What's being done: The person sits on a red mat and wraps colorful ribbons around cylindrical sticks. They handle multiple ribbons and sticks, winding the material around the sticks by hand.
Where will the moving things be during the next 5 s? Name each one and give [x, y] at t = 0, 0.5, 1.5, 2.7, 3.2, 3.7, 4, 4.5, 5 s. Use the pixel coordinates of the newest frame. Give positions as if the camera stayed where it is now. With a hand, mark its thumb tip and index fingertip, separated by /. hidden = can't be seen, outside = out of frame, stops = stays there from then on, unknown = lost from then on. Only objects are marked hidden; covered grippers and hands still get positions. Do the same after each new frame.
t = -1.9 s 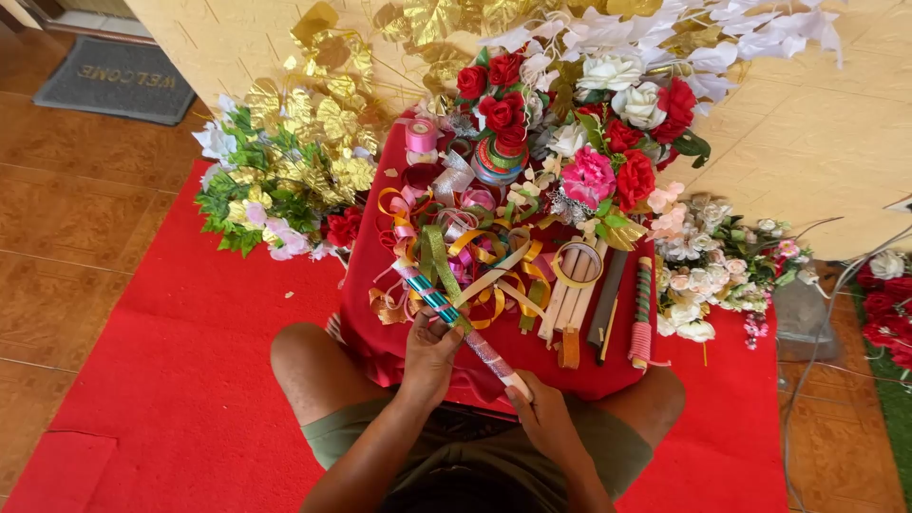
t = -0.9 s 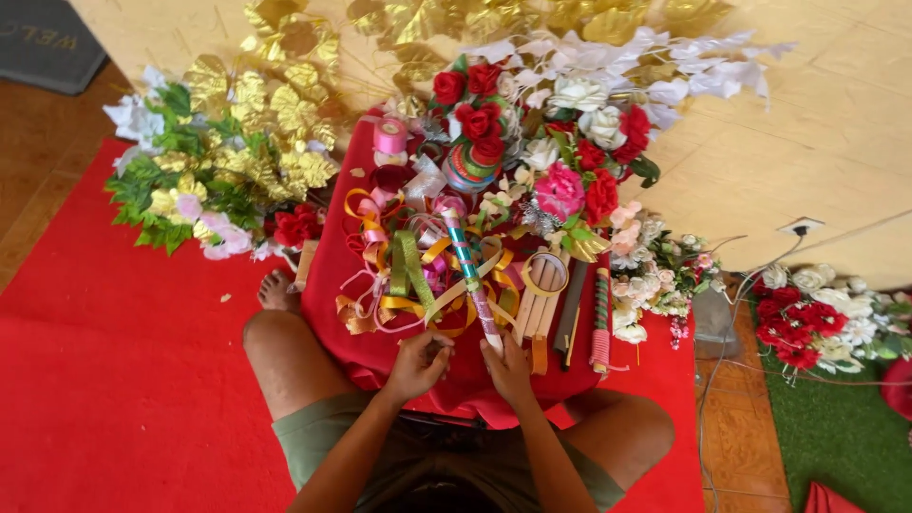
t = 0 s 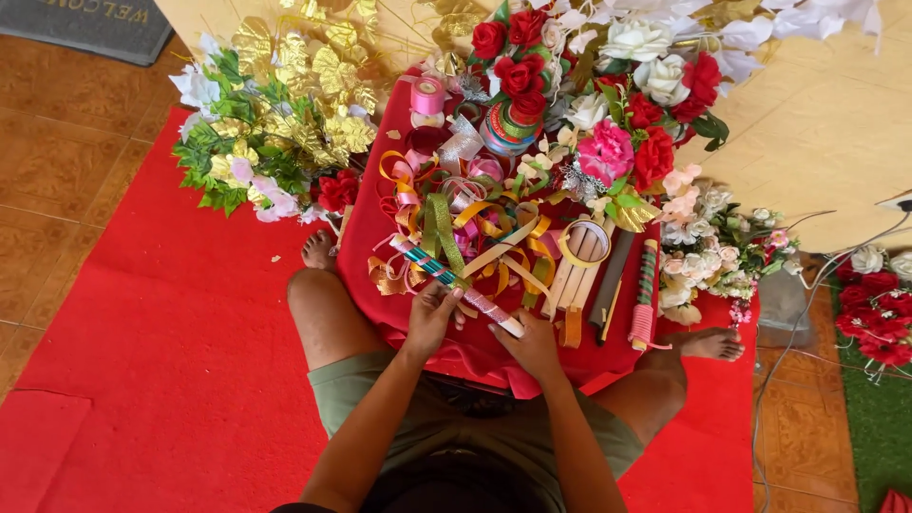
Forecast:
stick wrapped in teal, green and pink ribbon: [457, 285] [457, 285] [461, 286] [642, 301] [528, 267] [463, 282] [458, 284] [459, 286] [508, 259]
left hand: [460, 292]/[458, 295] [456, 286]/[451, 294] [451, 283]/[451, 288] [451, 285]/[469, 294] [458, 290]/[471, 285] [455, 290]/[465, 286] [474, 301]/[464, 285] [472, 302]/[461, 287] [460, 287]/[475, 277]
right hand: [494, 328]/[505, 326] [493, 331]/[511, 316] [519, 317]/[506, 340] [617, 368]/[600, 371] [549, 334]/[534, 336] [505, 328]/[500, 324] [502, 326]/[499, 322] [503, 327]/[499, 323] [543, 309]/[529, 309]

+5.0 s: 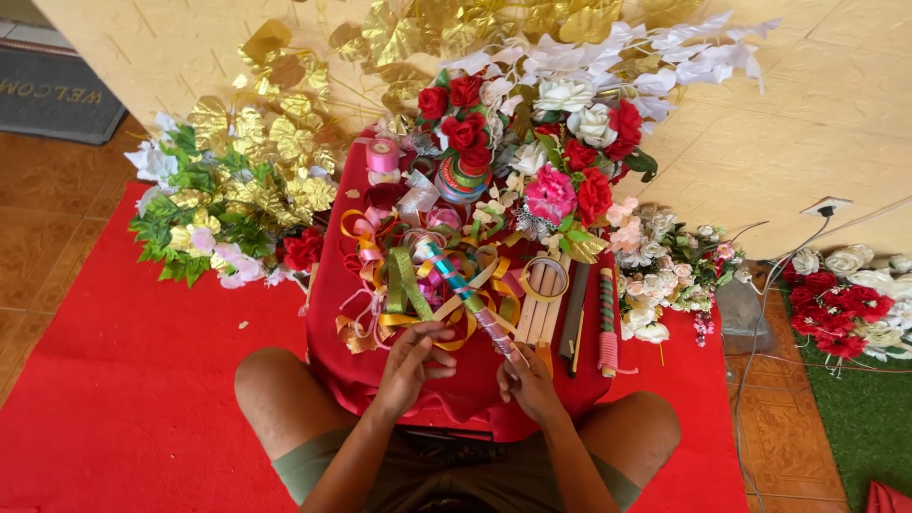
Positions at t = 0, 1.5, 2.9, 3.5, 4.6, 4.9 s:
stick wrapped in teal, green and pink ribbon: [473, 304] [411, 238] [466, 285] [427, 253] [361, 223] [334, 215]
left hand: [428, 338]/[442, 325] [423, 250]/[426, 244] [456, 299]/[465, 280] [425, 263]/[432, 238] [382, 226]/[379, 215] [356, 218]/[352, 209]
right hand: [512, 350]/[498, 350] [508, 280]/[497, 281] [533, 264]/[539, 242] [569, 261]/[545, 254] [430, 355]/[416, 314] [457, 329]/[449, 312]

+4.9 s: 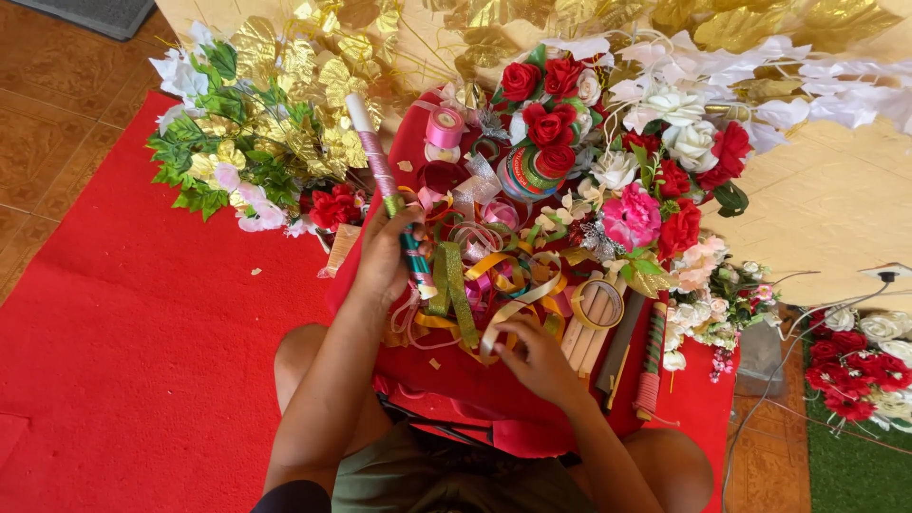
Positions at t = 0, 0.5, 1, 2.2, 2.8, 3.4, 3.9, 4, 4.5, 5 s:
stick wrapped in teal, green and pink ribbon: [395, 204] [392, 211] [431, 251] [478, 251] [457, 237] [402, 210] [432, 220] [424, 219] [507, 284] [516, 297]
green glitter ribbon: [450, 282] [450, 282] [450, 282] [514, 295] [515, 302] [629, 302] [609, 313] [612, 315] [599, 314] [571, 330]
curled orange satin ribbon: [487, 264] [487, 264] [487, 264] [519, 253] [507, 241] [462, 209] [469, 222] [467, 217] [471, 226] [471, 226]
short beige ribbon strip: [506, 313] [523, 325] [526, 339] [521, 344] [532, 384] stops
left hand: [419, 212]/[415, 199] [428, 231]/[409, 222] [447, 277]/[431, 257] [509, 271]/[489, 263] [493, 249]/[471, 244] [440, 211]/[421, 218] [447, 230]/[435, 216] [443, 225]/[427, 216] [526, 310]/[520, 299] [539, 332]/[528, 315]
right hand: [500, 347]/[492, 326] [537, 320]/[546, 306] [534, 325]/[539, 308] [517, 321]/[521, 298] [522, 323]/[521, 320] [660, 334]/[666, 327] [647, 320]/[661, 318] [643, 317]/[654, 317] [607, 319]/[606, 309] [559, 330]/[558, 302]

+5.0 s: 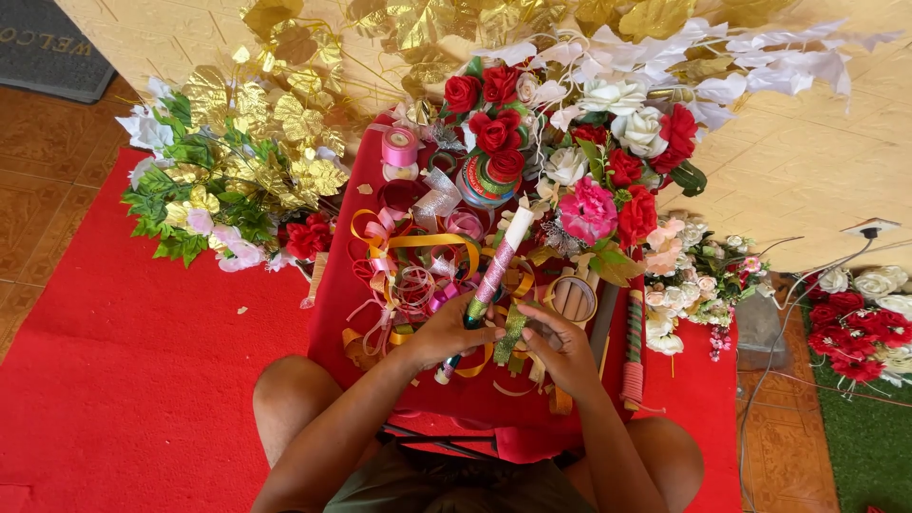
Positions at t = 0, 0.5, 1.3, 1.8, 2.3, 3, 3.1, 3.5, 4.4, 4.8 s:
stick wrapped in teal, green and pink ribbon: [477, 305] [475, 303] [387, 252] [426, 264] [480, 324] [404, 372] [388, 368] [365, 364] [409, 383] [406, 370]
green glitter ribbon: [512, 333] [508, 332] [489, 282] [550, 286] [520, 338] [595, 339] [609, 344] stops
long orange satin ribbon: [470, 363] [470, 363] [470, 363] [470, 363] [470, 363] [470, 363] [470, 363] [464, 358] [561, 385] [698, 407]
left hand: [503, 336]/[492, 321] [500, 332]/[491, 317] [424, 266]/[404, 258] [458, 283]/[440, 274] [504, 349]/[490, 340] [432, 382]/[419, 376] [418, 376]/[406, 372] [391, 366]/[381, 367] [433, 391]/[422, 393] [430, 376]/[438, 374]
right hand: [523, 332]/[519, 305] [514, 338]/[514, 301] [542, 332]/[550, 322] [625, 322]/[631, 310] [515, 353]/[526, 335] [594, 331]/[624, 312] [597, 330]/[659, 308] [478, 385]/[466, 363] [632, 368]/[629, 363] [843, 455]/[876, 468]

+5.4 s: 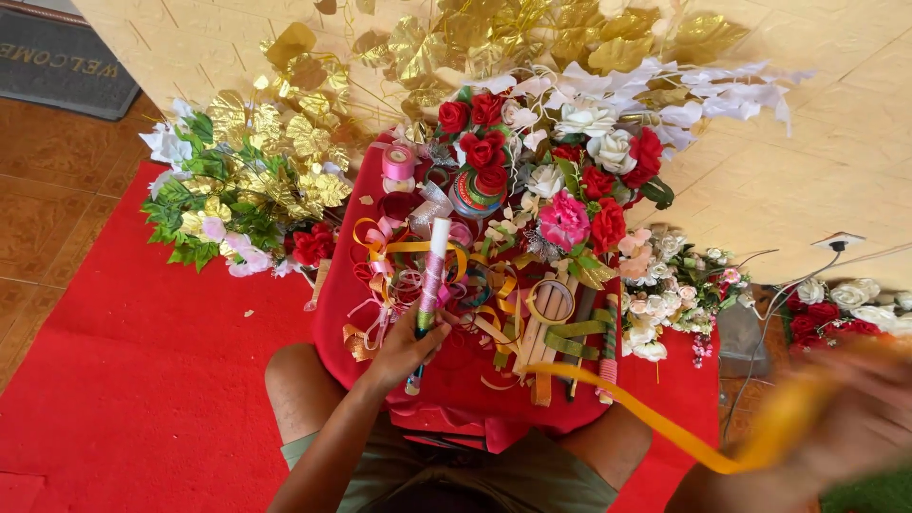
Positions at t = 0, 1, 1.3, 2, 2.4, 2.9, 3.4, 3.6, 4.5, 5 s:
stick wrapped in teal, green and pink ribbon: [426, 316] [447, 328] [426, 327] [475, 339] [482, 331] [494, 291] [462, 306] [440, 311] [447, 308] [466, 315]
long orange satin ribbon: [677, 430] [593, 284] [666, 310] [524, 283] [515, 289] stops
left hand: [448, 327]/[448, 322] [463, 345]/[463, 329] [442, 338]/[446, 332] [458, 340]/[474, 327] [472, 320]/[485, 321] [488, 281]/[505, 278] [472, 328]/[477, 309] [450, 329]/[456, 313] [453, 331]/[460, 322] [476, 340]/[474, 325]
right hand: [836, 372]/[851, 385] [643, 297]/[633, 284] [769, 313]/[798, 279] [575, 322]/[561, 306] [544, 349]/[539, 321] [535, 355]/[535, 326] [502, 365]/[503, 338] [509, 356]/[510, 330] [485, 377]/[474, 352] [474, 391]/[469, 386]

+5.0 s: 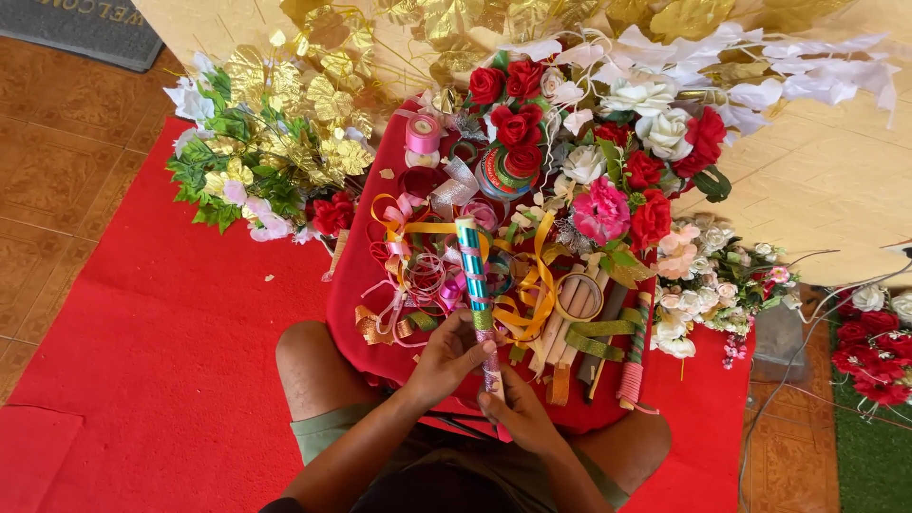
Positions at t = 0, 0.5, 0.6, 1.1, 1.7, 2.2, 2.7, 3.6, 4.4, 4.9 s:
stick wrapped in teal, green and pink ribbon: [480, 315] [464, 326] [462, 326] [459, 323] [454, 319] [441, 318] [450, 320] [460, 321] [464, 324] [458, 319]
left hand: [489, 346]/[489, 328] [470, 348]/[478, 327] [468, 349]/[476, 325] [484, 372]/[493, 343] [479, 358]/[488, 327] [482, 350]/[483, 337] [491, 354]/[485, 338] [497, 356]/[477, 346] [496, 355]/[472, 349] [491, 351]/[456, 353]
right hand: [483, 395]/[479, 388] [498, 400]/[475, 388] [497, 401]/[474, 388] [492, 394]/[480, 379] [493, 381]/[499, 339] [501, 377]/[504, 351] [511, 374]/[508, 359] stops

